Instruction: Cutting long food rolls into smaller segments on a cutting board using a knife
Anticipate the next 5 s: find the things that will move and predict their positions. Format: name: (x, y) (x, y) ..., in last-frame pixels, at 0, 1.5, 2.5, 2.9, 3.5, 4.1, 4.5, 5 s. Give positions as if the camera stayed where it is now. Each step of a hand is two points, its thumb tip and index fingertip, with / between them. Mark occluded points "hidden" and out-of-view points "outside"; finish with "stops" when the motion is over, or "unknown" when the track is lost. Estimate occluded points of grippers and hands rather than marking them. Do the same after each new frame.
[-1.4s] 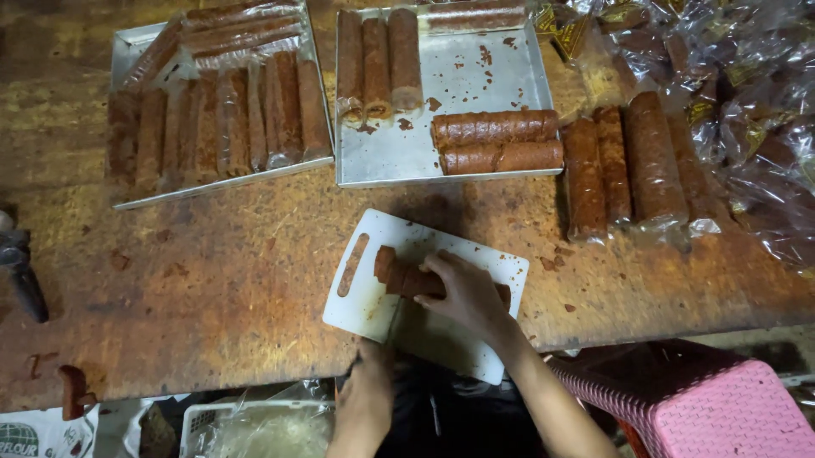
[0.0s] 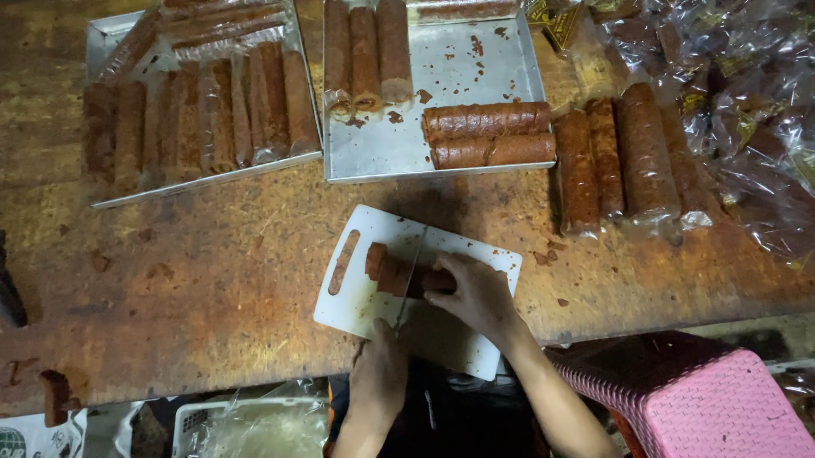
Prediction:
white-handled knife: (401, 309) (398, 325) (403, 318) (430, 278) (416, 313) (402, 353) (392, 370) (419, 308)
left hand: (397, 344)/(388, 340) (391, 359)/(386, 355) (401, 355)/(391, 360) (430, 301)/(418, 307) (411, 342)/(400, 343) (402, 385)/(380, 407) (388, 410)/(364, 422) (416, 344)/(394, 333)
right hand: (430, 296)/(435, 270) (428, 305)/(434, 277) (449, 306)/(457, 282) (474, 308)/(458, 279) (445, 301)/(453, 277) (441, 298)/(456, 275) (440, 303)/(448, 273) (451, 313)/(456, 277)

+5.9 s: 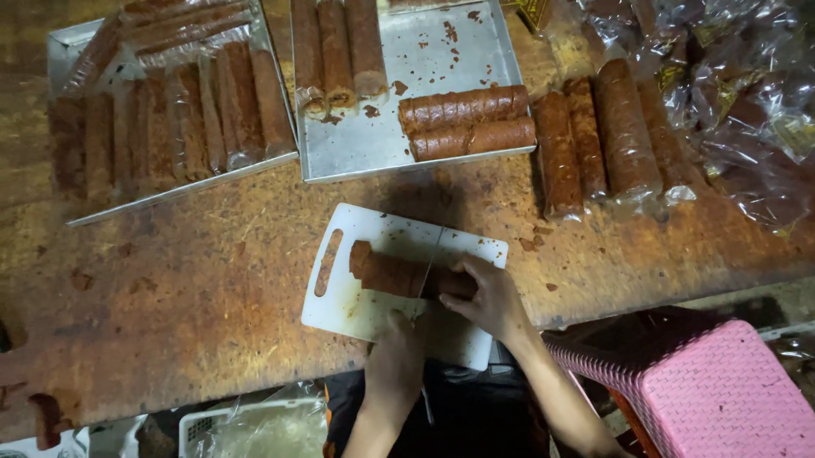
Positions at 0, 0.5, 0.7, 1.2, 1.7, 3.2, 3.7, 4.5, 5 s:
white-handled knife: (419, 299) (408, 336) (400, 355) (388, 380) (416, 304) (426, 326) (405, 373) (434, 303) (464, 283)
left hand: (414, 327)/(397, 322) (403, 360)/(388, 384) (403, 385)/(380, 404) (390, 414)/(366, 427) (405, 344)/(394, 319) (423, 348)/(411, 370) (401, 411)/(377, 421) (427, 330)/(410, 328) (462, 311)/(447, 313)
right hand: (444, 296)/(453, 273) (442, 296)/(452, 274) (441, 297)/(450, 273) (438, 302)/(449, 270) (445, 312)/(449, 272) (456, 302)/(465, 277) (455, 302)/(470, 281) (470, 310)/(470, 274) (475, 308)/(479, 284)

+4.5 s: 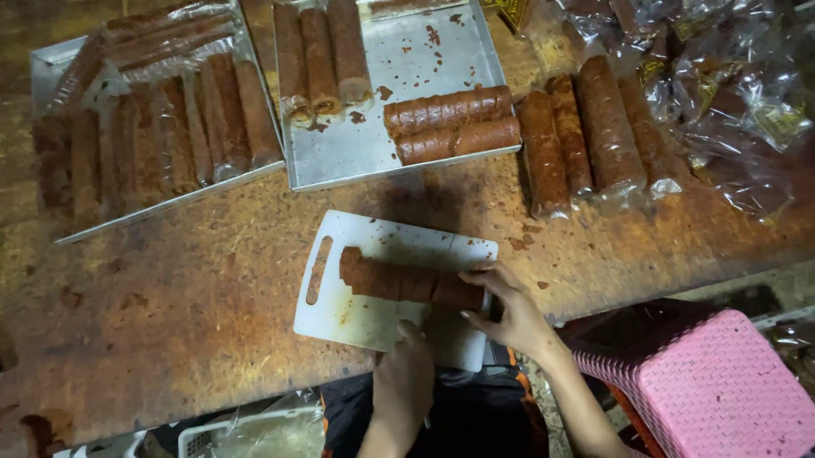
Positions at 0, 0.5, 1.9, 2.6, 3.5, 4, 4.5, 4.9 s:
white-handled knife: (428, 305) (457, 285) (416, 384) (448, 305) (466, 296) (445, 353) (434, 377) (459, 308)
left hand: (421, 334)/(405, 332) (455, 312)/(440, 315) (412, 424)/(386, 428) (428, 345)/(417, 332) (464, 333)/(449, 337) (438, 385)/(423, 399) (433, 411)/(410, 420) (445, 353)/(424, 331)
right hand: (463, 312)/(461, 276) (468, 310)/(471, 285) (461, 311)/(466, 282) (469, 320)/(471, 291) (481, 313)/(484, 289) (478, 311)/(483, 290) (475, 315)/(482, 291) (490, 310)/(503, 291)

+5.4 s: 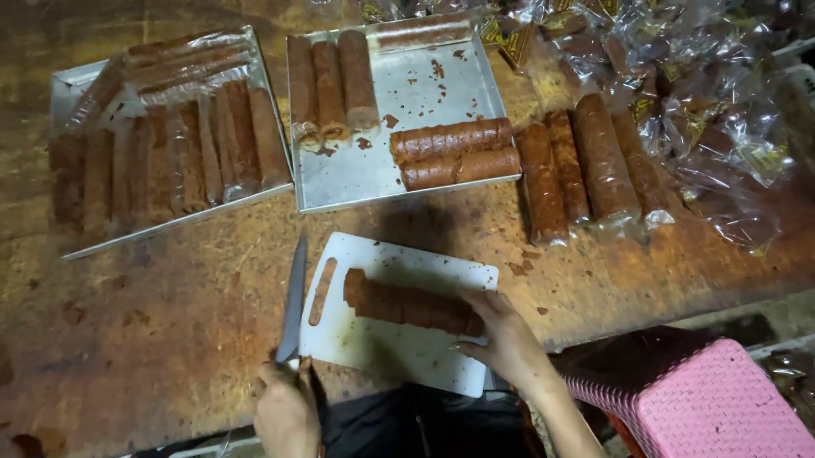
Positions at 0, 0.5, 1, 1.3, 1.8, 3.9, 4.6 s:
white-handled knife: (290, 333) (295, 224) (295, 224) (295, 224) (295, 224) (295, 224) (300, 316)
brown food roll: (414, 305) (413, 307) (427, 98) (444, 90) (441, 107) stops
brown food roll: (423, 33) (423, 33) (423, 33) (423, 33) (426, 58) (448, 280) (427, 293)
left hand: (314, 362)/(276, 375) (357, 305)/(367, 276) (394, 128)/(387, 85) (402, 93)/(408, 81) (395, 137)/(394, 104) (207, 429)/(160, 447) (310, 355)/(285, 319)
right hand: (458, 347)/(460, 291) (452, 335)/(447, 284) (459, 103)/(458, 65) (461, 65)/(460, 68) (440, 44)/(434, 14) (436, 367)/(383, 289) (381, 313)/(366, 278)

